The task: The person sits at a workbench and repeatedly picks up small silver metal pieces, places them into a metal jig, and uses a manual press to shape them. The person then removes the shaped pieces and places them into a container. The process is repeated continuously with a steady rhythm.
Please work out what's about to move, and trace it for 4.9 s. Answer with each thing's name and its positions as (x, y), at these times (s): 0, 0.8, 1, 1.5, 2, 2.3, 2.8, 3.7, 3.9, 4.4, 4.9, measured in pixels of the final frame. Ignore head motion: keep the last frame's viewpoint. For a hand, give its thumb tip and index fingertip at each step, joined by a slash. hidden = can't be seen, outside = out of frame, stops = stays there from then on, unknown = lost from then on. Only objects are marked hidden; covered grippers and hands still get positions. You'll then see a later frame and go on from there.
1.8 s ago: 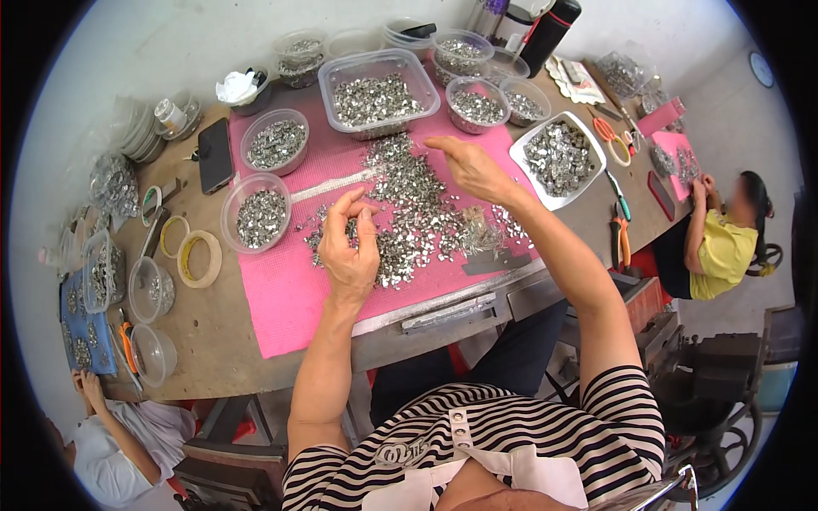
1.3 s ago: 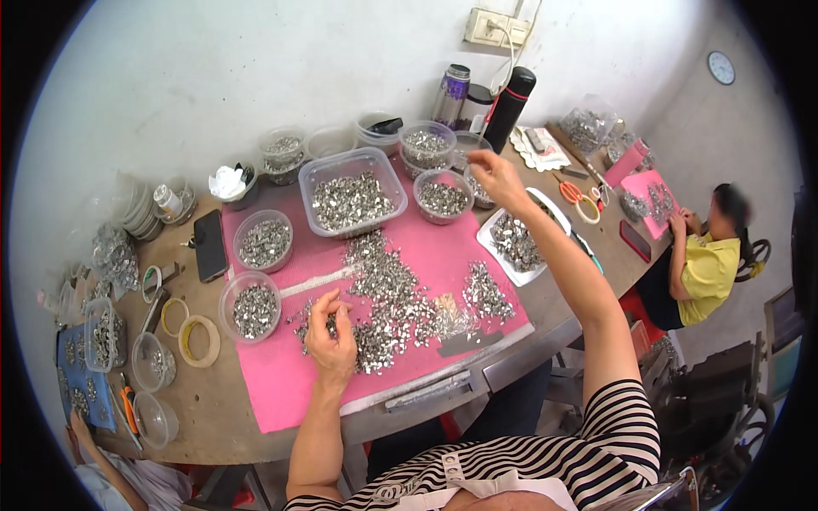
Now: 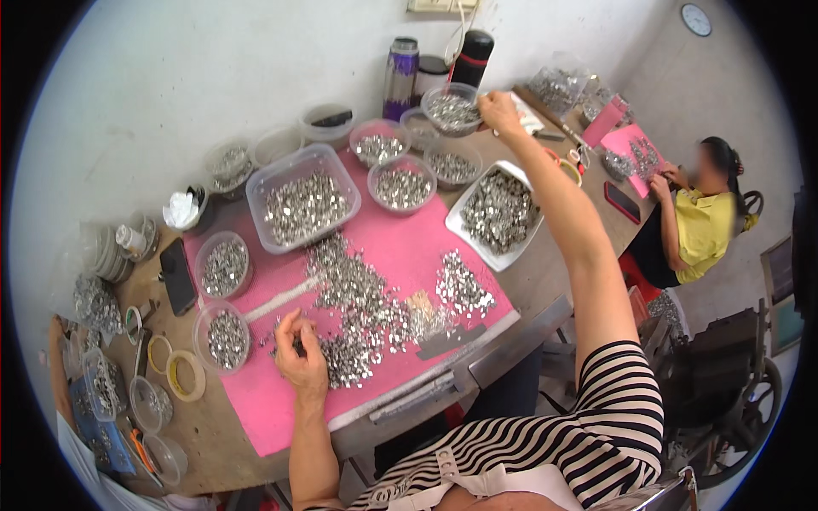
round clear plastic tub of silver pieces: (452, 110) (455, 116) (448, 115) (425, 121) stops
handful of small silver metal pieces: (380, 148) (380, 148) (380, 148) (380, 148) (372, 149) (368, 149) (367, 147) (383, 231) hidden hidden hidden
right hand: (473, 97)/(473, 109) (480, 105)/(480, 116) (475, 102)/(474, 114) (445, 112)/(453, 114) (356, 146)/(361, 140) (352, 148)/(357, 139) (356, 135)/(369, 134) (368, 231)/(384, 230) (367, 238)/(377, 233) (376, 233)/(382, 226) (371, 243)/(370, 235)

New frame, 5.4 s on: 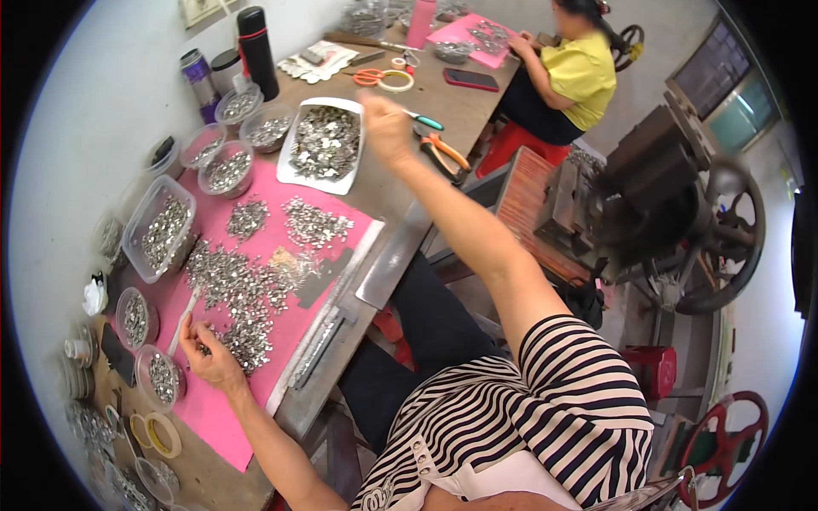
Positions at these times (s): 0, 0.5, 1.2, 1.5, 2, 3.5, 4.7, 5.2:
left hand: (201, 323)/(189, 310) (197, 322)/(185, 308) (194, 324)/(181, 309) (194, 324)/(181, 310) (196, 323)/(184, 309) (208, 314)/(197, 300) stops
right hand: (364, 99)/(368, 121) (503, 120)/(490, 136) (535, 137)/(523, 145) (545, 135)/(524, 142) (522, 114)/(502, 127) (571, 60)/(551, 71) unknown

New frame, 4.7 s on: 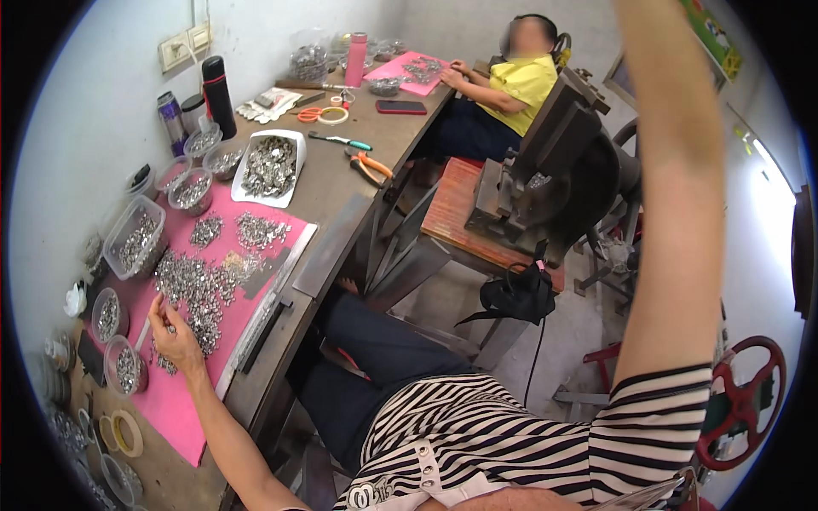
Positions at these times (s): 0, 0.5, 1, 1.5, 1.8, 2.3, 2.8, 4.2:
handful of small silver metal pieces: (170, 327) (169, 331) (168, 336) (167, 335) (165, 339) stops
left hand: (166, 308)/(158, 294) (168, 311)/(160, 297) (166, 317)/(158, 304) (167, 319)/(158, 306) (164, 322)/(155, 308) (164, 322)/(155, 310) (163, 322)/(154, 309) (550, 394)/(561, 367)

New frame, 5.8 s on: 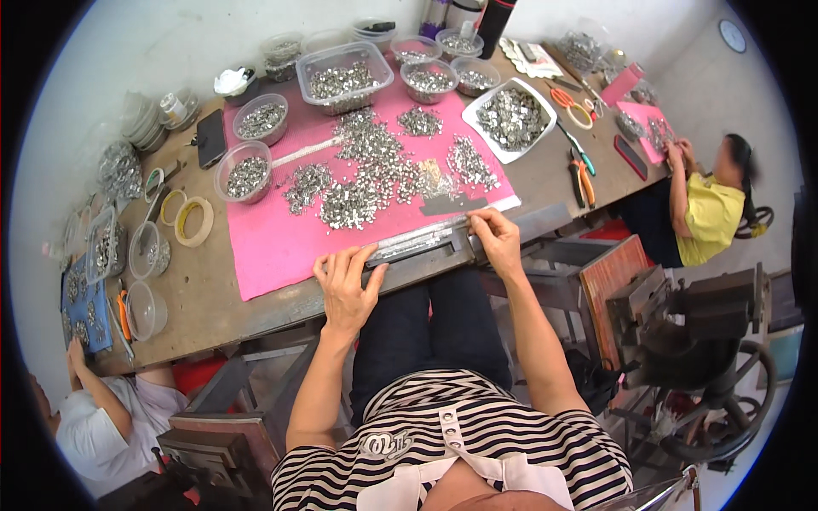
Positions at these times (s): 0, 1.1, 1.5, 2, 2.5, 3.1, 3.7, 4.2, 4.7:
left hand: (382, 269)/(372, 247) (383, 273)/(372, 251) (381, 273)/(371, 251) (381, 272)/(372, 252) (380, 272)/(372, 252) (381, 272)/(372, 252) (363, 151)/(360, 134) (365, 135)/(361, 132) (369, 135)/(367, 133)
right hand: (473, 218)/(467, 216) (447, 202)/(449, 199) (445, 239)/(447, 233) (445, 243)/(445, 236) (445, 245)/(445, 238) (451, 246)/(449, 233) (389, 145)/(390, 135) (387, 136)/(387, 134) (397, 149)/(399, 147)

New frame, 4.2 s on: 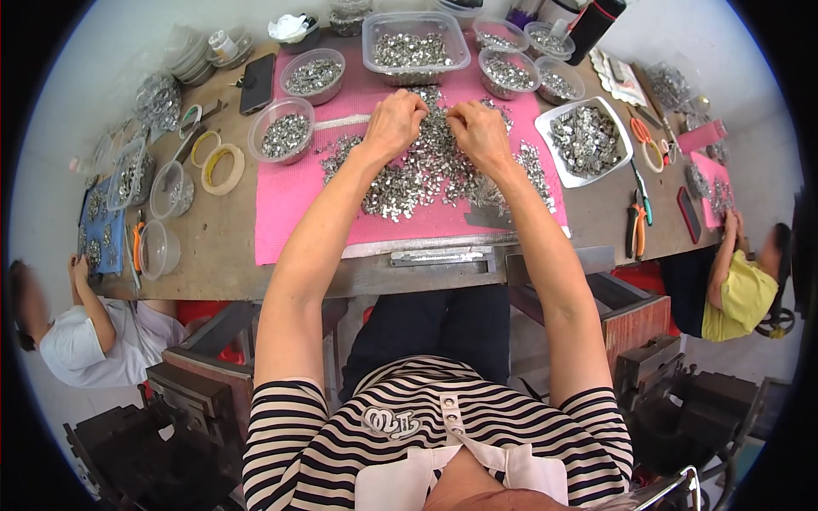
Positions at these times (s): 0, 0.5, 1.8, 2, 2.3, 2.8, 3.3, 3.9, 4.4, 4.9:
left hand: (425, 112)/(422, 108) (429, 114)/(428, 112) (439, 220)/(438, 216) (436, 218)/(433, 214) (439, 220)/(436, 212) (439, 221)/(443, 215) (443, 221)/(445, 215) (444, 211)/(445, 208) (436, 112)/(434, 107) (376, 233)/(378, 226)
right hand: (449, 120)/(450, 117) (457, 138)/(459, 136) (474, 249)/(477, 247) (468, 250)/(471, 248) (474, 240)/(478, 236) (455, 235)/(459, 228) (457, 237)/(458, 228) (457, 234)/(459, 227) (459, 233)/(464, 229) (460, 224)/(459, 217)

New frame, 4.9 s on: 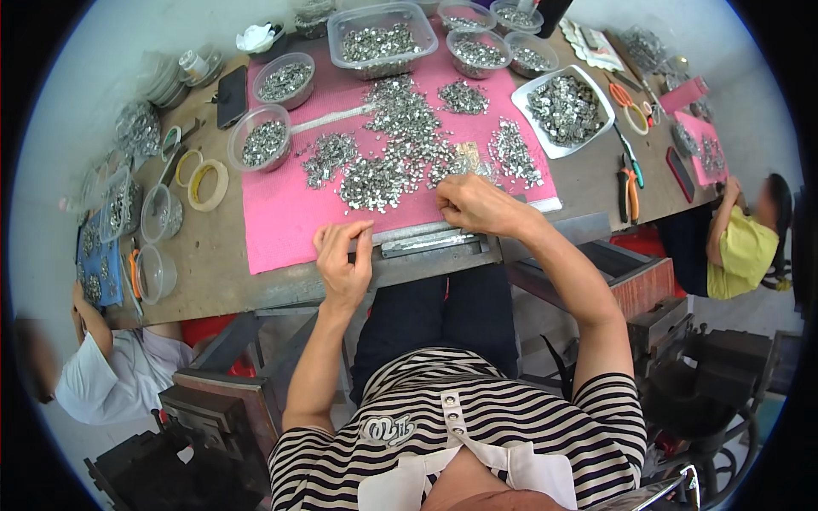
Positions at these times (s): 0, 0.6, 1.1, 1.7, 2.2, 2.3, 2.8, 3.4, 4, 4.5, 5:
left hand: (366, 227)/(367, 221) (363, 232)/(362, 223) (363, 230)/(364, 222) (328, 167)/(321, 157) (338, 173)/(337, 168) (386, 190)/(387, 184) (393, 206)/(394, 198) (405, 208)/(401, 203) (395, 214)/(391, 203) (378, 219)/(380, 213) (378, 221)/(376, 213)
right hand: (449, 209)/(448, 202) (448, 206)/(450, 199) (443, 171)/(441, 167) (347, 150)/(348, 143) (416, 179)/(419, 174) (437, 199)/(438, 194) (449, 203)/(451, 197) (456, 202)/(454, 197) (459, 198)/(459, 194) (424, 242)/(426, 236) (423, 244)/(421, 239)

